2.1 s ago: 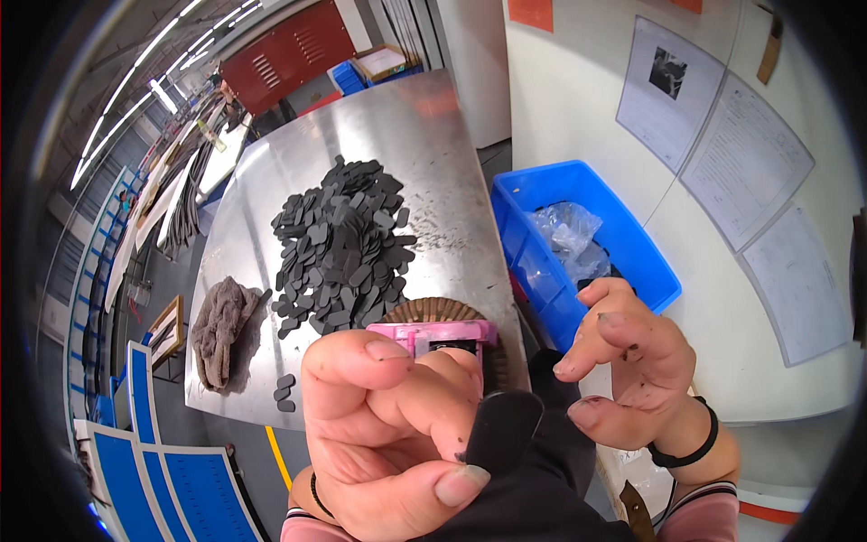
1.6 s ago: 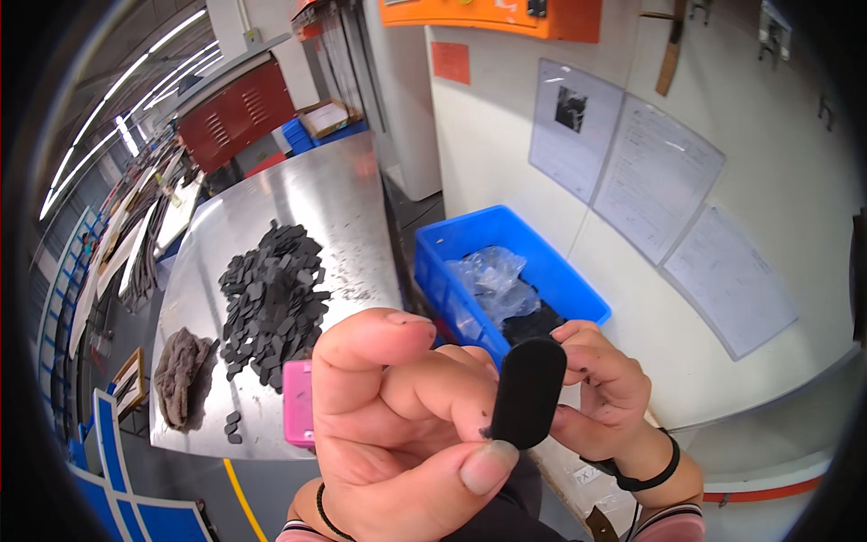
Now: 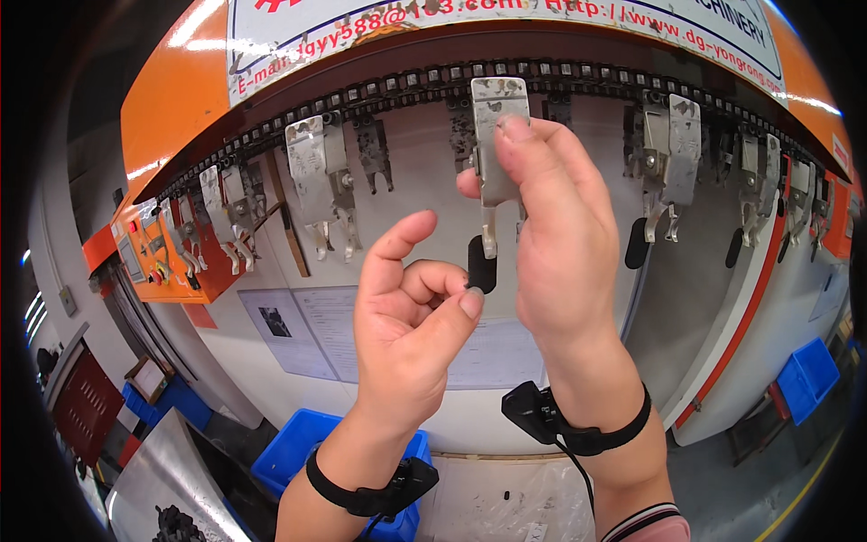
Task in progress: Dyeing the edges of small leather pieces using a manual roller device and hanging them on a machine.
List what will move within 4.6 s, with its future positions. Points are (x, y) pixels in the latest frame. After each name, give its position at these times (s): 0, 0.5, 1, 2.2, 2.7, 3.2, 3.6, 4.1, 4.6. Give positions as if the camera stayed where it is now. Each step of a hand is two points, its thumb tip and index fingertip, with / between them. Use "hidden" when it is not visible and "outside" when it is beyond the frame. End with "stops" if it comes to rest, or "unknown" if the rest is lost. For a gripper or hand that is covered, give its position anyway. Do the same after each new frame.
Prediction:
black oval leather piece: (482, 264) (480, 250) (501, 245) hidden hidden hidden hidden hidden hidden
metal spring clip: (500, 144) (496, 145) (523, 148) hidden hidden hidden hidden hidden hidden
left hand: (473, 298)/(423, 216) (476, 284)/(426, 204) (377, 446)/(358, 396) unknown
right hand: (520, 128)/(486, 136) (501, 146)/(488, 126) (532, 260)/(526, 220) outside outside outside stops

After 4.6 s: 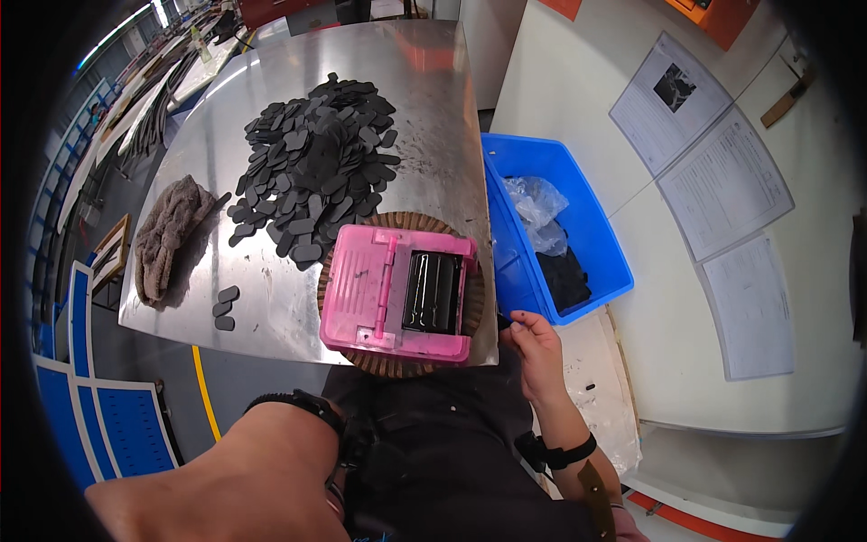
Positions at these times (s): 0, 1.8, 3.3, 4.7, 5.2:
black oval leather piece: (591, 388) hidden (594, 342) (382, 494) (386, 478)
right hand: (514, 324)/(512, 314) (588, 385)/(589, 384) (595, 350)/(595, 345) (426, 493)/(423, 490) (429, 484)/(421, 471)

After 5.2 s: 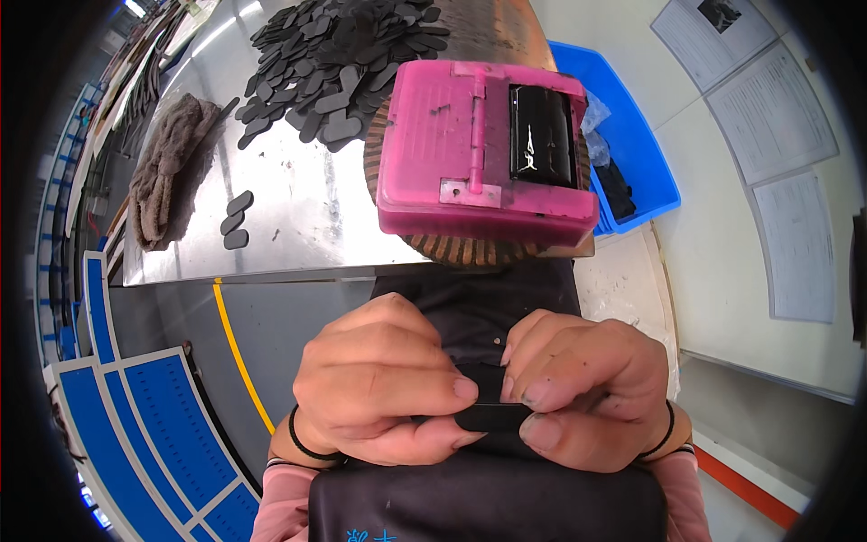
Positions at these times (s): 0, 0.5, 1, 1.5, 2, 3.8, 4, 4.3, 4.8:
black oval leather piece: (493, 417) (493, 431) (487, 438) (490, 448) (486, 473) (511, 424) (514, 437) (514, 452) (510, 452)
left hand: (476, 428)/(469, 390) (474, 444)/(478, 413) (486, 443)/(486, 394) (484, 452)/(470, 417) (473, 493)/(453, 446) (509, 456)/(515, 418) (499, 479)/(513, 436) (507, 475)/(523, 436) (515, 470)/(517, 446)
right hand: (525, 416)/(525, 399) (504, 420)/(503, 395) (489, 434)/(474, 416) (486, 438)/(487, 424) (478, 444)/(484, 448) (519, 428)/(538, 424) (525, 441)/(544, 437) (533, 457)/(549, 447) (536, 461)/(540, 446)

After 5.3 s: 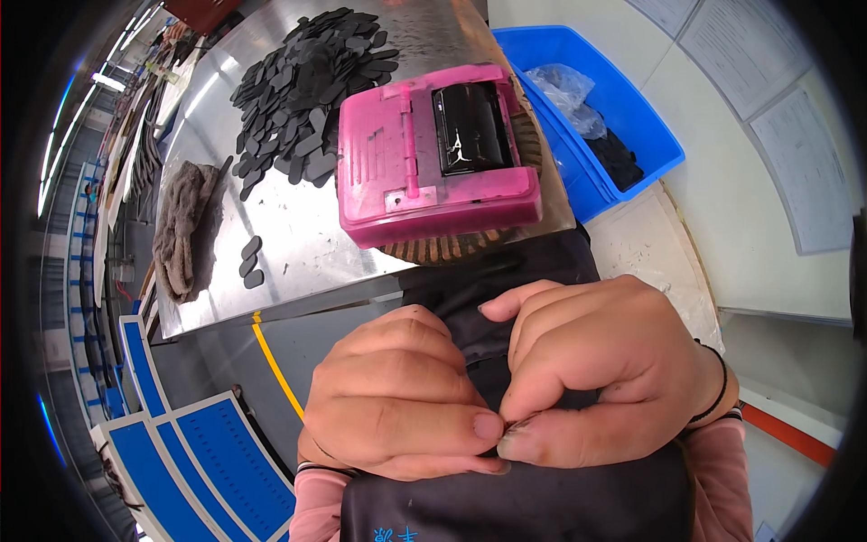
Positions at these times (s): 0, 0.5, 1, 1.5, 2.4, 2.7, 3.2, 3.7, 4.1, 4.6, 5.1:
black oval leather piece: (497, 442) (493, 451) (496, 472) (491, 461) (536, 455) (535, 459) (515, 462) (523, 453) (524, 448) (536, 457) (576, 403)
left hand: (504, 465)/(498, 424) (489, 459)/(461, 421) (487, 421)/(474, 429) (514, 467)/(505, 415) (512, 455)/(507, 441) (511, 484)/(512, 449) (522, 474)/(522, 438) (520, 480)/(524, 449) (537, 472)/(530, 440) (545, 486)/(550, 442) (573, 424)/(599, 405)
right hand: (520, 446)/(528, 426) (497, 433)/(509, 433) (508, 435)/(514, 450) (512, 432)/(510, 450) (518, 463)/(530, 427) (510, 465)/(522, 431) (524, 456)/(526, 435) (541, 457)/(542, 435) (551, 472)/(551, 433) (566, 459)/(575, 427) (592, 443)/(564, 407)

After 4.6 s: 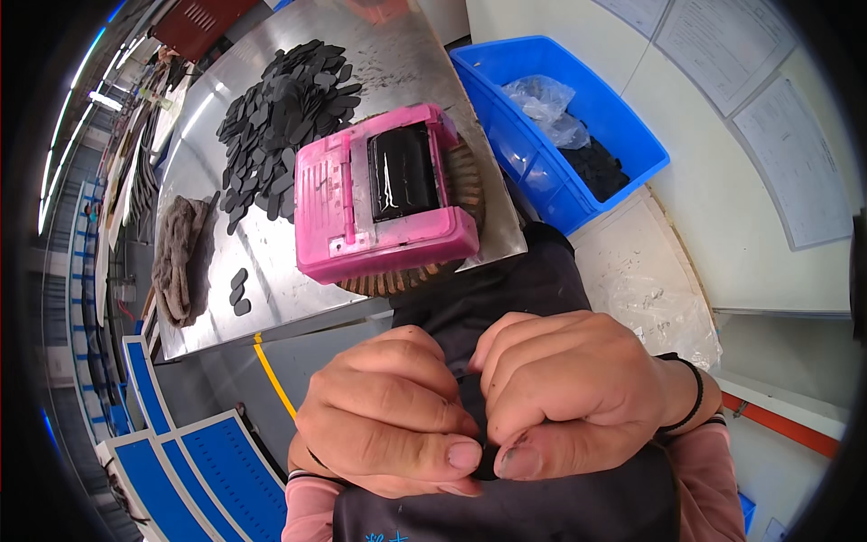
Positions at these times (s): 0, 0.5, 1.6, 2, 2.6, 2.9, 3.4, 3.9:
black oval leather piece: (486, 462) (530, 413) (568, 59) hidden hidden hidden hidden hidden
pile of black leather pieces: (282, 126) (282, 126) (282, 126) (295, 129) (312, 125) (308, 132) (303, 120) (302, 122)
left hand: (482, 487)/(474, 445) (522, 433)/(537, 415) (305, 214)/(264, 160) (305, 177)/(294, 100) (313, 123)/(313, 106) (288, 118)/(293, 98) (298, 137)/(298, 114) (343, 159)/(323, 131)
right hand: (499, 463)/(511, 434) (533, 451)/(508, 416) (590, 83)/(589, 72) (385, 137)/(366, 106) (373, 118)/(371, 107) (382, 92)/(381, 79) (379, 80)/(367, 73) (408, 127)/(375, 91)

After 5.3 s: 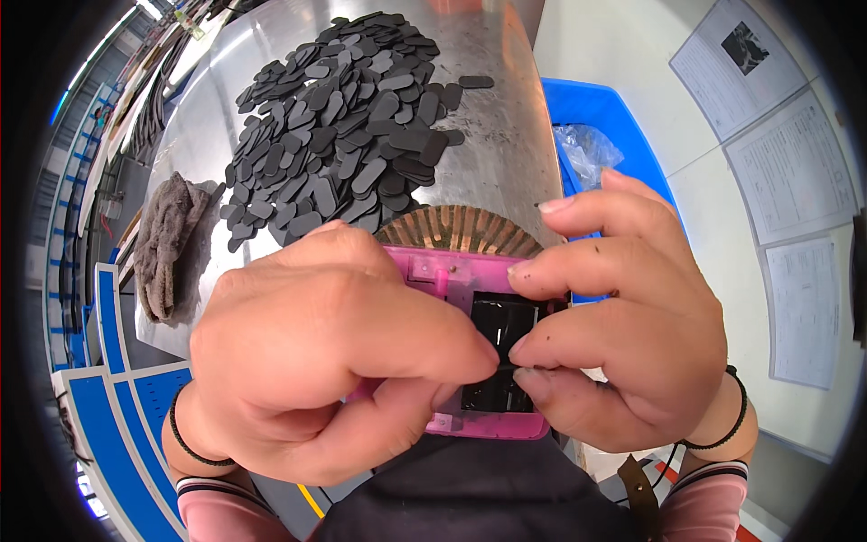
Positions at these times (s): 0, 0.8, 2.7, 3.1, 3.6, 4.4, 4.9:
black oval leather piece: (504, 367) (514, 414) (471, 391) (471, 418) (473, 497) hidden hidden
left hand: (431, 388)/(427, 377) (457, 397)/(468, 392) (422, 418)/(413, 387) (452, 410)/(466, 369) (438, 526)/(284, 323) unknown
right hand: (536, 364)/(537, 350) (532, 413)/(561, 414) (534, 400)/(521, 393) (574, 393)/(562, 387) (633, 413)/(746, 306) (717, 429)/(753, 412) unknown

